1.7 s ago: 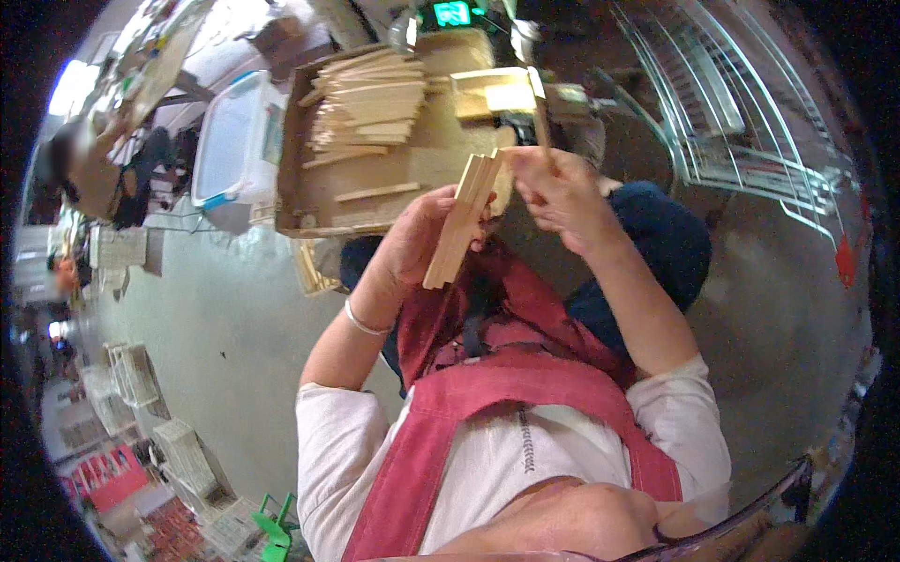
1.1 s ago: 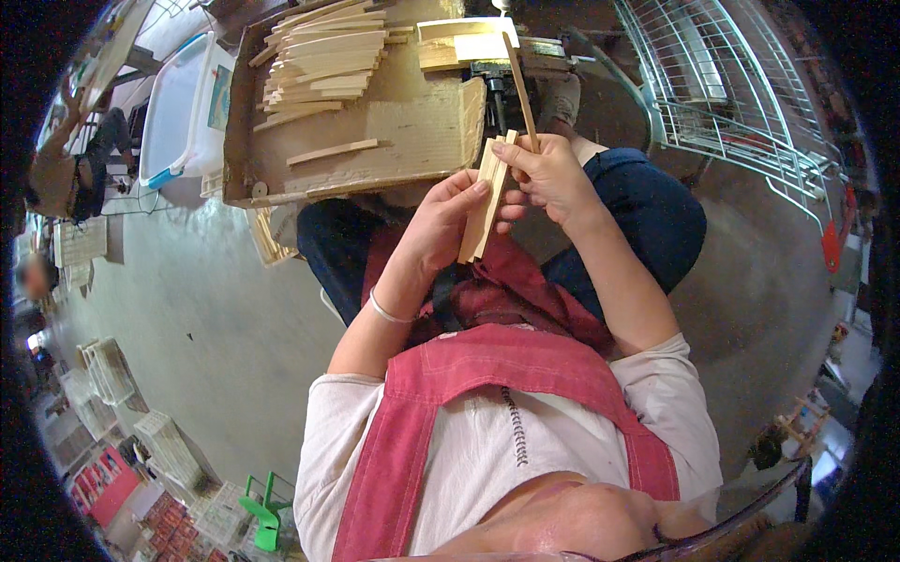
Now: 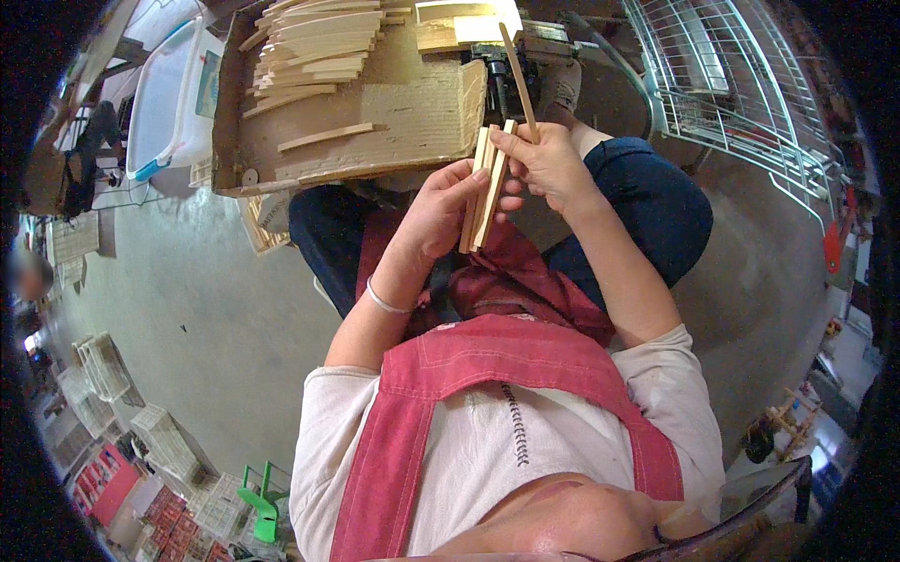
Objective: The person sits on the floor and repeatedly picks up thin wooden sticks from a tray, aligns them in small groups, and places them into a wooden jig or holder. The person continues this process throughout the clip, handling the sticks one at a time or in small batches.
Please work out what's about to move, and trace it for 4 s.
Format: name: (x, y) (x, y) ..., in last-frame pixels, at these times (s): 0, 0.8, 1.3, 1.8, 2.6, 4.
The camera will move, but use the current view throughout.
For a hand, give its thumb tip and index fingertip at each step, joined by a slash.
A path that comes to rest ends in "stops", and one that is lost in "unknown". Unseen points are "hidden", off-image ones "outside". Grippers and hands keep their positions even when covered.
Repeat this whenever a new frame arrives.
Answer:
small bundle of wooden slats: (487, 187) (491, 191) (495, 170) (443, 148) (420, 151) (427, 44)
long thin wooden stick: (519, 83) (520, 85) (535, 78) (510, 79) (482, 74) (512, 68)
left hand: (484, 168)/(506, 167) (485, 169)/(509, 175) (495, 176)/(506, 183) (447, 159)/(459, 170) (425, 165)/(435, 177) (418, 62)/(409, 71)
right hand: (493, 132)/(503, 155) (490, 140)/(503, 155) (498, 120)/(504, 139) (519, 115)/(508, 98) (485, 99)/(480, 65) (507, 97)/(497, 66)

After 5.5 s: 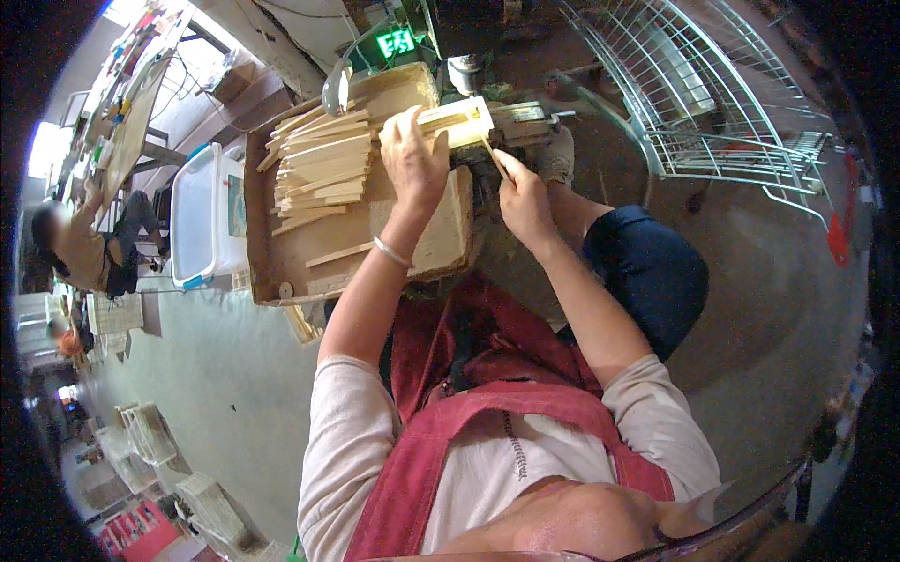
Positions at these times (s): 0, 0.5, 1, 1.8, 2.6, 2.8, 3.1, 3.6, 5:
small bundle of wooden slats: (442, 119) (426, 124) (436, 122) (413, 125) stops
long thin wooden stick: (496, 160) (501, 160) (502, 156) (496, 150) hidden hidden hidden hidden (644, 68)
left hand: (443, 134)/(418, 106) (410, 156)/(388, 141) (438, 139)/(418, 118) (459, 120)/(459, 118) (467, 119)/(463, 121) (468, 120)/(463, 122) (460, 123)/(462, 121) stops
right hand: (507, 178)/(497, 153) (512, 175)/(502, 149) (514, 178)/(505, 155) (513, 178)/(507, 151) outside outside outside outside (614, 70)/(602, 86)

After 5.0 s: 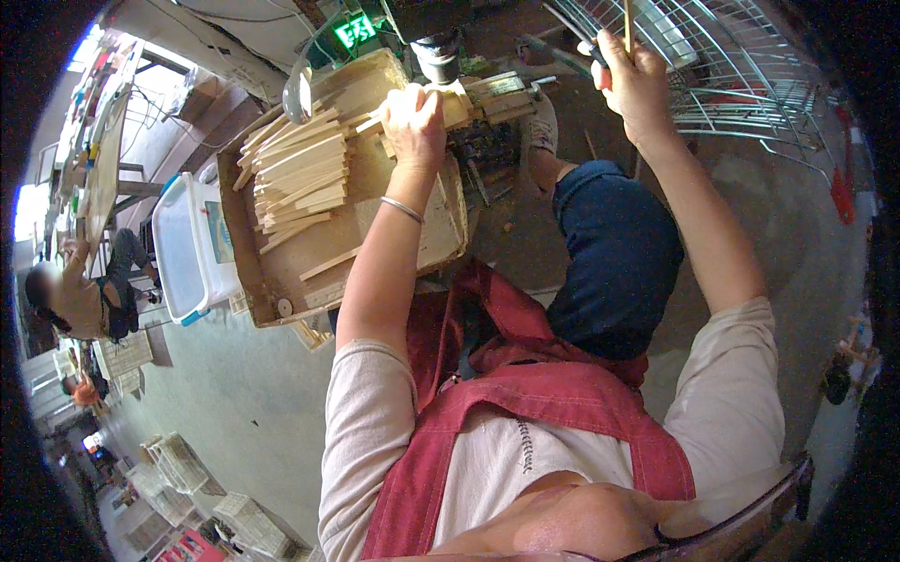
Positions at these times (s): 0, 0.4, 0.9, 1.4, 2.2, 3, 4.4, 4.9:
small bundle of wooden slats: (385, 117) (387, 117) (385, 116) (381, 121) (400, 112) stops
long thin wooden stick: (629, 28) (587, 28) (552, 12) (642, 9) (460, 124) (471, 132) (422, 125) (485, 149)
single flat wooden slat: hidden hidden hidden hidden hidden (376, 134) (412, 179) (410, 154)
drill press feed lever: (591, 49) (563, 53) (531, 33) (600, 26) hidden hidden hidden hidden
left hand: (435, 104)/(435, 105) (437, 101)/(436, 103) (433, 103)/(434, 104) (433, 102)/(432, 105) (433, 130)/(434, 112) (373, 118)/(373, 132) (417, 227)/(414, 209) (402, 166)/(404, 176)
right hand: (597, 33)/(585, 50) (566, 39)/(557, 54) (533, 18)/(527, 21) (607, 1)/(589, 26) (481, 142)/(484, 145) (496, 162)/(492, 162) (411, 192)/(405, 194) (499, 171)/(493, 145)

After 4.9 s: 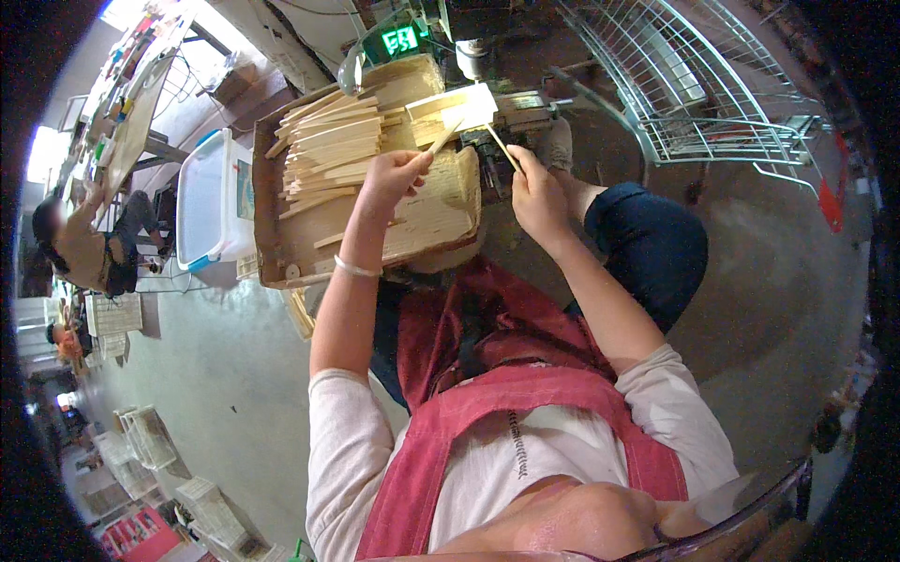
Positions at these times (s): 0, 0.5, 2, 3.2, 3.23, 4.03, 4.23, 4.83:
small bundle of wooden slats: (442, 104) (442, 104) (442, 104) (444, 101) (441, 104) (438, 107) (418, 110) (419, 110)
long thin wooden stick: (505, 149) (498, 154) (501, 146) (499, 144) (500, 143) (493, 135) (487, 129) (633, 56)
single flat wooden slat: (437, 146) (417, 147) (442, 115) hidden hidden hidden hidden hidden
left hand: (429, 154)/(428, 166) (408, 164)/(407, 175) (431, 115)/(421, 126) (445, 115)/(413, 93) (441, 120)/(406, 101) (455, 112)/(451, 100) (463, 106)/(458, 102) (469, 104)/(466, 105)
right hand: (515, 169)/(512, 147) (495, 182)/(501, 151) (514, 161)/(505, 139) (511, 161)/(502, 138) (511, 160)/(502, 137) (511, 158)/(501, 137) (510, 160)/(501, 139) (613, 97)/(602, 100)

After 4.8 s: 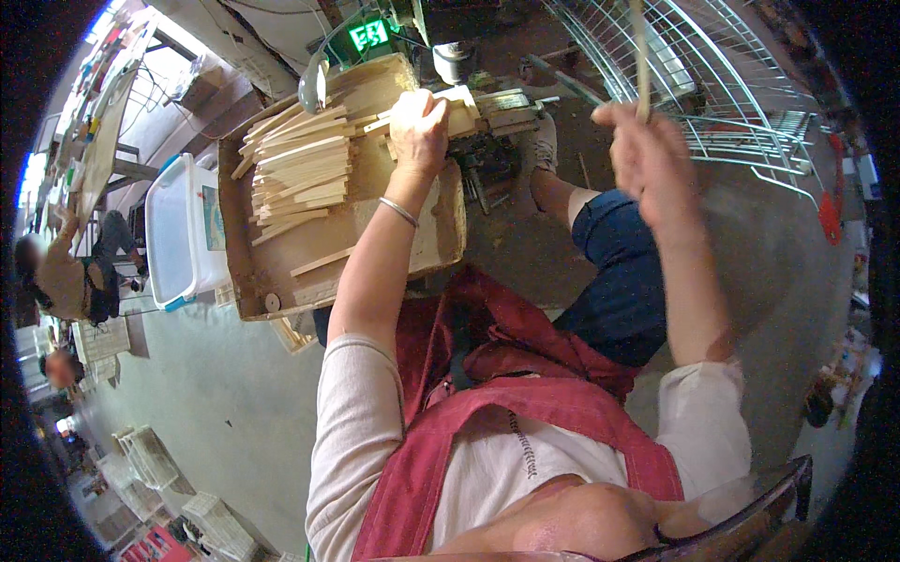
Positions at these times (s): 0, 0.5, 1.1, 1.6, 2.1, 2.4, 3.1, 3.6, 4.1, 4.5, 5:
small bundle of wooden slats: (394, 119) (397, 119) (399, 118) (397, 120) (401, 116) (397, 120) (397, 119) (396, 119) (398, 117) (406, 111) (421, 116)
long thin wooden stick: (641, 63) hidden hidden hidden hidden (693, 23) (617, 50) (578, 38) (603, 48) (610, 40) (621, 27)
drill press feed lever: hidden hidden hidden hidden hidden (643, 28) (580, 69) (552, 53) (575, 68) hidden hidden
left hand: (449, 108)/(445, 109) (448, 112)/(447, 112) (447, 115)/(447, 111) (445, 114)/(445, 112) (449, 108)/(445, 111) (447, 106)/(443, 111) (446, 108)/(444, 109) (448, 106)/(445, 111) (450, 105)/(447, 110) (455, 105)/(450, 105) (405, 138)/(406, 111)
right hand: (617, 110)/(604, 110) outside outside outside outside (654, 17)/(650, 47) (594, 64)/(578, 74) (560, 51)/(547, 56) (586, 59)/(574, 70) outside (581, 34)/(570, 38)

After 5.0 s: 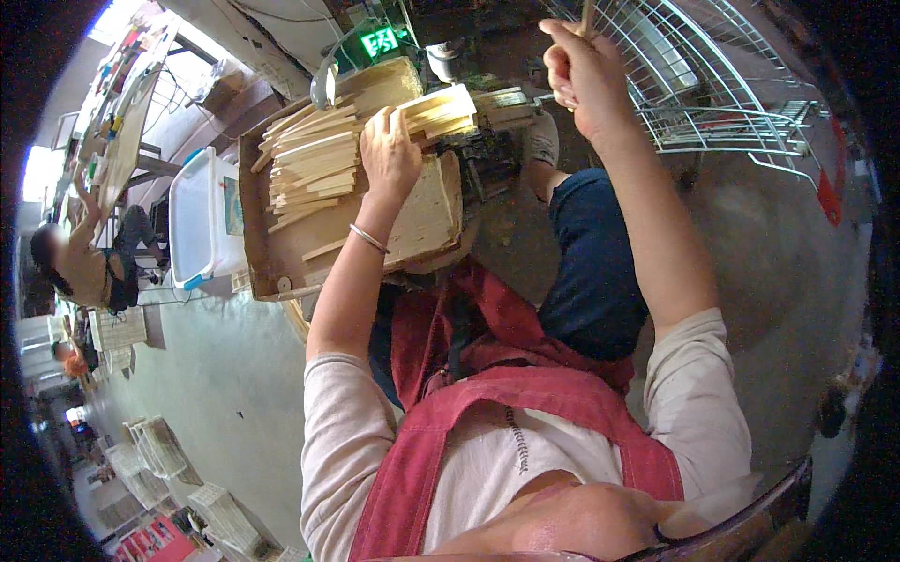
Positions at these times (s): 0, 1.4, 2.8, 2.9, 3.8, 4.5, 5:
small bundle of wooden slats: (420, 115) (456, 187) (169, 231) (171, 224) (207, 236) stops
long thin wooden stick: (586, 17) (473, 83) (452, 151) (468, 160) (455, 153) (471, 154) (450, 130)
flat wooden slat: (328, 249) (328, 249) (328, 249) (328, 249) (346, 240) (309, 200) (323, 179)
left hand: (406, 135)/(406, 111) (444, 203)/(473, 205) (183, 244)/(184, 253) (183, 233)/(176, 244) (339, 254)/(332, 241) (315, 191)/(309, 172) (328, 202)/(321, 190)
right hand: (549, 28)/(542, 32) (458, 152)/(470, 162) (493, 186)/(477, 183) (495, 190)/(480, 179) (473, 176)/(462, 149) (481, 178)/(472, 149) (461, 178)/(457, 183)

